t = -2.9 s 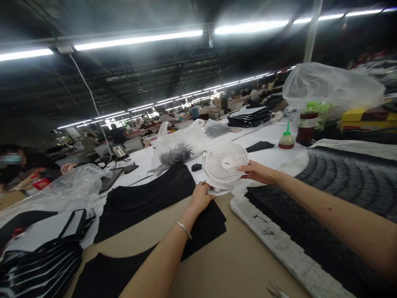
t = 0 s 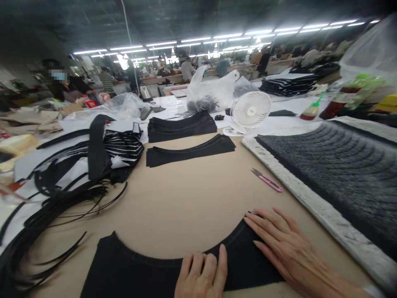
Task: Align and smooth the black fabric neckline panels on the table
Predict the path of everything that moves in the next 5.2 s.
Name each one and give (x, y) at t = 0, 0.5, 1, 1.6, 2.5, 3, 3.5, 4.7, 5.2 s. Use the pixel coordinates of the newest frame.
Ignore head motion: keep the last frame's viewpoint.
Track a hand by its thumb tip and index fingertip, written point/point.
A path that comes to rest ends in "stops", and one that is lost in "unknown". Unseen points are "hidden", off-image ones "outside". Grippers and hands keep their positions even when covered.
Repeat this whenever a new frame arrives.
black fabric neckline panel: (174, 278) (199, 271) (204, 273) (197, 271) (178, 276) (195, 263) (130, 235) (190, 155) (184, 132)
small stack of black neckline panels: (191, 153) (191, 153) (191, 153) (191, 153) (191, 153) (191, 153) (191, 153) (190, 160) (184, 137)
left hand: (218, 261)/(227, 246) (208, 271)/(211, 259) (162, 286)/(161, 250) (164, 289)/(164, 251) (137, 266)/(134, 234) (118, 243)/(115, 222) (122, 222)/(123, 218) (172, 153)/(171, 149) (168, 134)/(167, 131)

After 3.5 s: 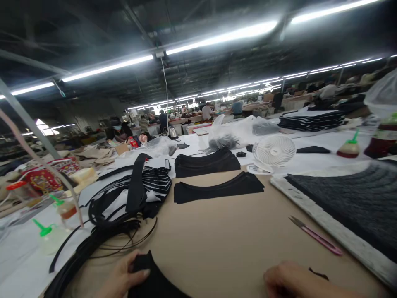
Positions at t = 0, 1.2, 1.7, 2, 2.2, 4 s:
black fabric neckline panel: (158, 286) (211, 194) (205, 170) (204, 166) (205, 166) hidden
small stack of black neckline panels: (218, 190) (211, 196) (205, 172) (204, 170) (205, 170) hidden
left hand: (150, 268)/(149, 263) (194, 190)/(193, 186) (190, 171)/(189, 168) (194, 168)/(194, 163) (199, 176)/(200, 167) unknown
right hand: outside (236, 189)/(229, 184) (219, 167)/(219, 163) (217, 162)/(216, 159) (218, 169)/(211, 161) unknown

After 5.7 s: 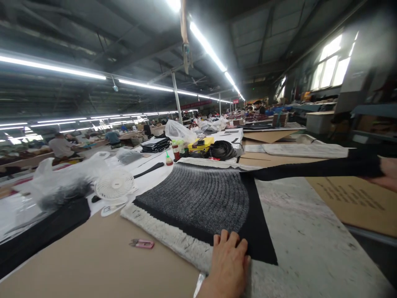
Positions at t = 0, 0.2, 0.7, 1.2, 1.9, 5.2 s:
left hand: (249, 258)/(249, 247) (249, 257)/(248, 250) (252, 260)/(250, 249) outside unknown

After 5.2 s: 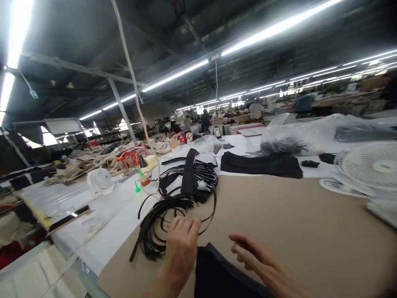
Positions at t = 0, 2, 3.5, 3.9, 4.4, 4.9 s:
black fabric neckline panel: (233, 281) (233, 281) outside outside outside outside
thin black binding strip: (213, 215) outside (254, 286) stops
left hand: (193, 224)/(200, 218) (225, 293)/(222, 296) (207, 245)/(209, 251) stops

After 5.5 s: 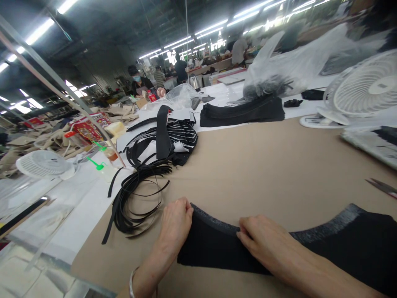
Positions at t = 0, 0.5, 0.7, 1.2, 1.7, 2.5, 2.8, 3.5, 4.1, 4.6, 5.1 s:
black fabric neckline panel: (270, 254) (268, 254) (268, 252) (272, 253) (285, 258) (280, 258) (280, 258) (281, 256) (280, 256) (270, 254) (276, 256)
thin black binding strip: (237, 233) (237, 235) (235, 233) (243, 236) (265, 241) (264, 242) (270, 243) (278, 242) (277, 243) (271, 245) (270, 246)
left hand: (188, 209)/(189, 213) (187, 206)/(187, 204) (197, 217)/(206, 215) (209, 244)/(223, 229) (209, 246)/(228, 231) (227, 248)/(247, 236) (257, 266)/(271, 248) (272, 264)/(279, 247) (258, 253)/(279, 248) (291, 268)/(314, 246) (299, 266)/(320, 246)
right hand: (244, 232)/(248, 244) (243, 231)/(245, 241) (242, 231)/(244, 240) (246, 232)/(256, 241) (275, 239)/(285, 253) (273, 238)/(281, 248) (282, 239)/(293, 246) (321, 242)/(330, 253) (316, 241)/(327, 244) (337, 243)/(348, 241) (359, 237)/(359, 239)

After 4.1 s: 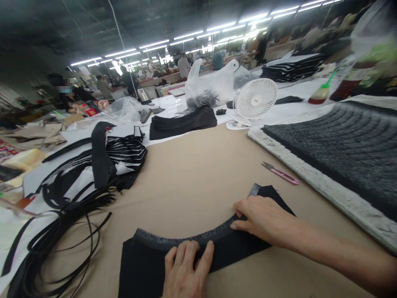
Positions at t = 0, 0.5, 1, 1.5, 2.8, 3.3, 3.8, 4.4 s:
left hand: (196, 258)/(211, 243) (223, 256)/(235, 228) (228, 251)/(237, 227) (229, 247)/(239, 225) (245, 238)/(252, 215) (248, 235)/(251, 215) stops
right hand: (235, 224)/(243, 222) (245, 220)/(251, 215) (255, 209)/(257, 210) (255, 210)/(255, 208) (257, 202)/(257, 202) (262, 196)/(263, 197) stops

